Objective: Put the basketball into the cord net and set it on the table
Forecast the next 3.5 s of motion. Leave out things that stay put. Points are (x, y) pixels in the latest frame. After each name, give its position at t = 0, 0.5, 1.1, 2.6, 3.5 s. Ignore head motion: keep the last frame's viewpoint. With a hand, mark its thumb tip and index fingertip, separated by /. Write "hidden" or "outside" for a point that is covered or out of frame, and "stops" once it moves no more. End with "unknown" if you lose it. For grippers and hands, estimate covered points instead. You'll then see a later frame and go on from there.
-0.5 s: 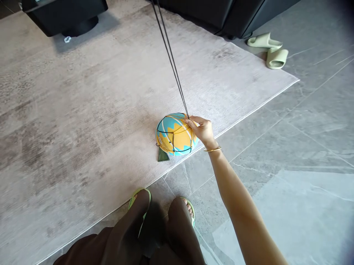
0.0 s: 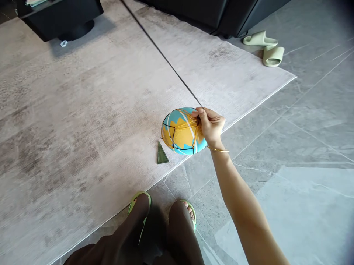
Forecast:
colorful basketball in cord net: (184, 131) (203, 136) (200, 144) (237, 99) hidden
dark green triangular tile: (161, 155) (161, 155) (161, 155) (117, 142) hidden
right hand: (200, 108)/(192, 112) (214, 102)/(208, 108) (204, 125)/(205, 130) (242, 77)/(231, 96) unknown

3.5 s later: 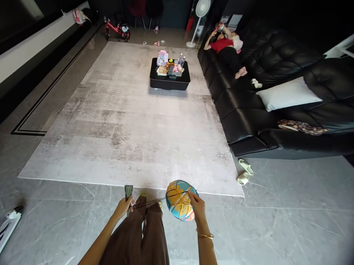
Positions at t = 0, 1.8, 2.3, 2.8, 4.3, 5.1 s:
colorful basketball in cord net: (182, 200) (171, 81) (172, 68) (178, 72) (172, 62) (171, 65)
dark green triangular tile: (128, 192) hidden (157, 54) hidden (181, 76) (181, 76)

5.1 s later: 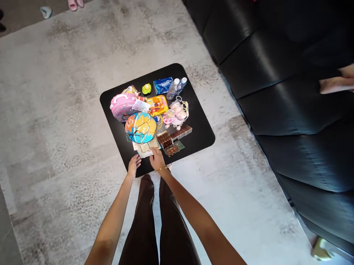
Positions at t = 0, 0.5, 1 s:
left hand: (135, 156)/(138, 155) (171, 230)/(167, 227) unknown
right hand: (152, 156)/(149, 149) (196, 247)/(192, 242) outside

